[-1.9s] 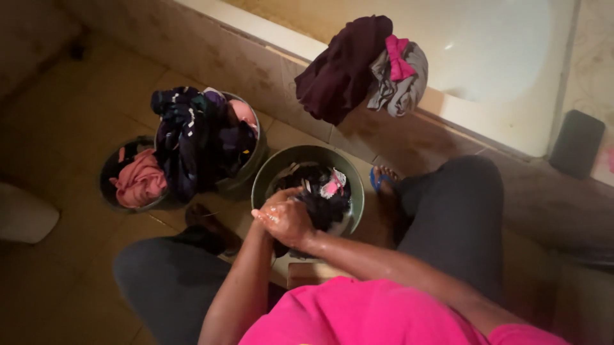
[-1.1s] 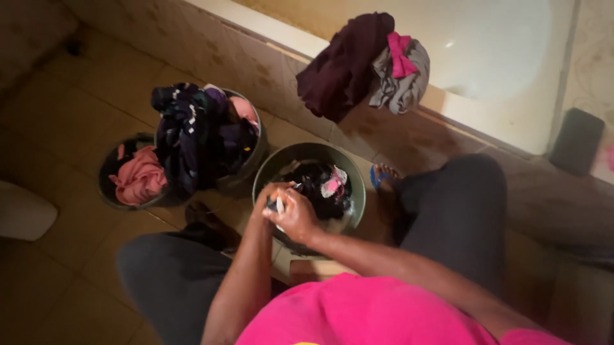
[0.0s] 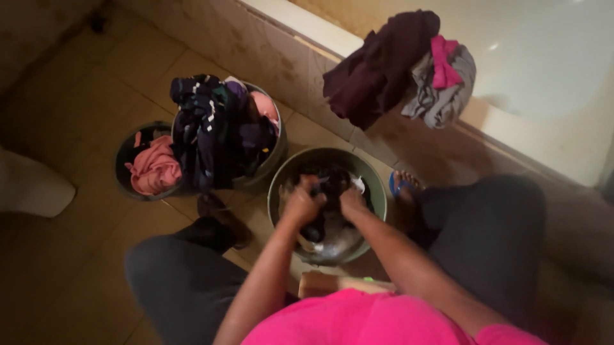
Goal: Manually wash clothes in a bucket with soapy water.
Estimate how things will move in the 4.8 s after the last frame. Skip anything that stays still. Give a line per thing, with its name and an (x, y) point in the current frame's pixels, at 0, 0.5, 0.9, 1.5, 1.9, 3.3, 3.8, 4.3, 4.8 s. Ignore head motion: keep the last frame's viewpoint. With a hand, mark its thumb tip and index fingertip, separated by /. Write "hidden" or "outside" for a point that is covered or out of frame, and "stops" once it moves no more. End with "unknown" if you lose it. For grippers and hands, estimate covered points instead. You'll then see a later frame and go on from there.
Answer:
black garment with cream trim: (321, 203) (315, 232) (309, 215) (307, 217) (326, 211) (327, 230) (315, 221) (325, 213) (305, 239)
left hand: (323, 197)/(314, 183) (326, 211)/(317, 209) (316, 201)/(318, 199) (289, 176)/(297, 176) (317, 178)/(329, 178) (329, 186)/(339, 190) (312, 189)/(317, 207) (315, 184)/(323, 189) (311, 200)/(314, 202)
right hand: (340, 201)/(348, 187) (337, 212)/(338, 211) (325, 196)/(328, 193) (315, 203)/(302, 199) (331, 189)/(319, 188) (322, 178)/(324, 187) (317, 184)/(323, 195) (330, 179)/(328, 182) (299, 210)/(299, 211)

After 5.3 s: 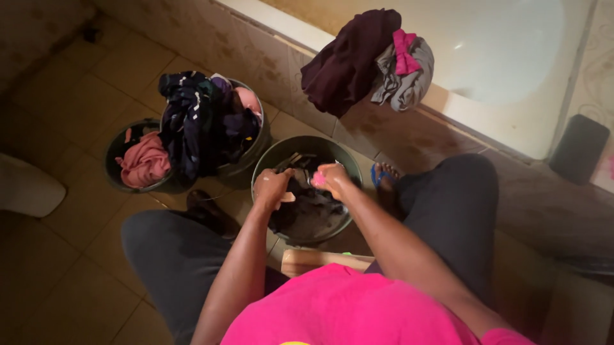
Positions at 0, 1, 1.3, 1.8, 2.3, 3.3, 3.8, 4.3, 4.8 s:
black garment with cream trim: (297, 192) (300, 195) (302, 194) (279, 210) (309, 196) (290, 194) (313, 190) (294, 210) (309, 191)
left hand: (293, 170)/(283, 180) (293, 176)/(302, 176) (300, 172)/(309, 173) (279, 188)/(284, 194) (304, 169)/(295, 166) (278, 164)/(298, 169) (305, 174)/(310, 173) (290, 184)/(303, 178) (298, 165)/(308, 176)
right hand: (319, 173)/(316, 171) (288, 173)/(291, 177) (287, 181)/(288, 185) (272, 201)/(278, 201) (304, 162)/(306, 160) (277, 182)/(282, 174) (305, 160)/(314, 172) (278, 195)/(287, 195) (308, 159)/(313, 168)

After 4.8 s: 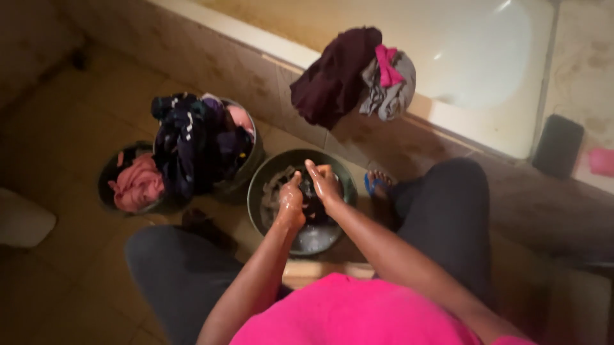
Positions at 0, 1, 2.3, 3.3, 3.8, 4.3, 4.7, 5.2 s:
black garment with cream trim: (309, 199) (292, 211) (295, 213) (297, 224) (316, 237) (313, 211) (318, 201) (294, 199)
left hand: (297, 174)/(307, 185) (288, 183)/(305, 196) (294, 183)/(298, 184) (293, 186)/(288, 189) (315, 212)/(307, 216) (312, 178)/(318, 181) (305, 180)/(316, 186) (293, 179)/(298, 182)
right hand: (307, 168)/(312, 176) (281, 189)/(289, 193) (282, 198)/(285, 192) (303, 236)/(301, 229) (307, 234)/(306, 228) (300, 186)/(309, 192) (314, 173)/(314, 185) (279, 191)/(288, 189)

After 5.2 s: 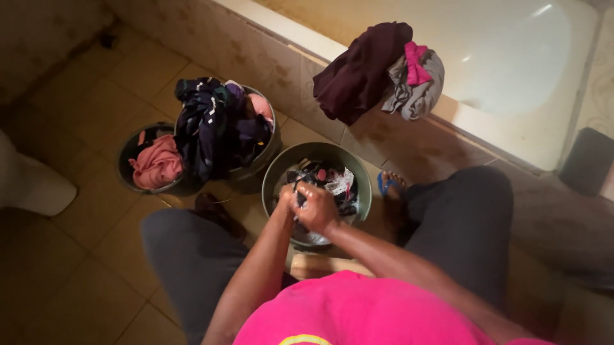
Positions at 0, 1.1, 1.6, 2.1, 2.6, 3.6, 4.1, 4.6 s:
black garment with cream trim: (300, 201) (303, 200) (285, 203) (300, 197) (295, 187) (307, 197) (313, 157) (300, 171)
left hand: (300, 181)/(304, 183) (293, 179)/(306, 186) (285, 176)/(295, 177) (292, 174)/(301, 176) (274, 159)/(287, 163) (311, 218)/(319, 192) (316, 190)/(320, 182) (303, 160)/(319, 160)
right hand: (288, 194)/(297, 193) (294, 187)/(297, 196) (277, 204)/(286, 193) (300, 175)/(303, 183) (296, 220)/(296, 208) (312, 195)/(311, 190) (330, 137)/(314, 119) (317, 183)/(318, 175)

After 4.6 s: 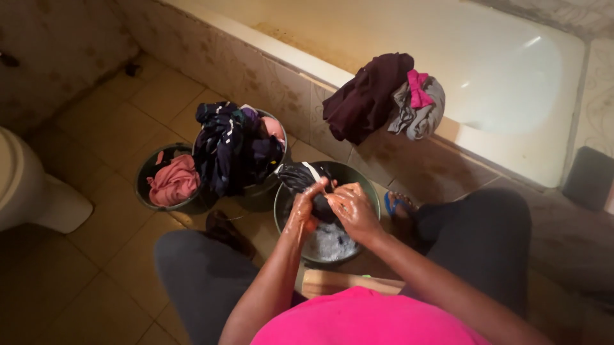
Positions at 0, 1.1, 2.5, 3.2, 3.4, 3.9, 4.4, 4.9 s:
black garment with cream trim: (313, 190) (330, 206) (333, 205) (329, 203) (330, 206) (336, 193) (339, 162) (347, 161)
left hand: (316, 180)/(331, 180) (347, 217)/(327, 212) (348, 230)/(345, 230) (343, 209)/(325, 202) (341, 212)/(325, 203) (351, 209)/(330, 198) (345, 180)/(325, 159) (336, 164)/(328, 154)
right hand: (329, 202)/(330, 194) (328, 194)/(334, 192) (315, 174)/(329, 198) (320, 174)/(323, 194) (325, 172)/(326, 194) (340, 161)/(334, 174) (331, 168)/(350, 150) (361, 146)/(365, 137)

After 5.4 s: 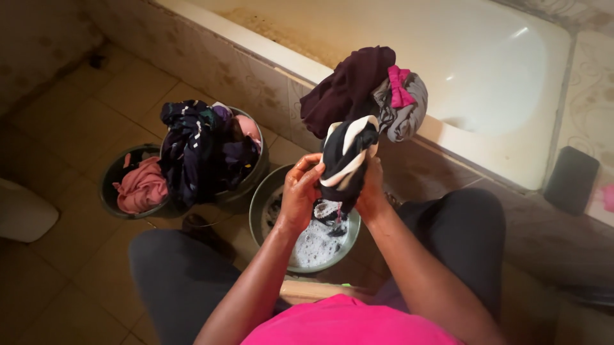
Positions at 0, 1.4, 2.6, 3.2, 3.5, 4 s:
black garment with cream trim: (346, 161) (388, 69) (390, 95) stops
dark garment with white and pink details: (330, 215) (330, 215) (326, 205) (323, 212) (309, 212) (310, 216)
left hand: (319, 166)/(325, 157) (374, 76)/(364, 54) (282, 190)/(286, 190) (289, 199)/(290, 201) (277, 194)/(277, 194) (284, 201)/(287, 204)
right hand: (370, 146)/(352, 142) (394, 74)/(423, 59) (317, 218)/(320, 216) (328, 209)/(336, 210) (296, 197)/(299, 198) (303, 211)/(305, 221)

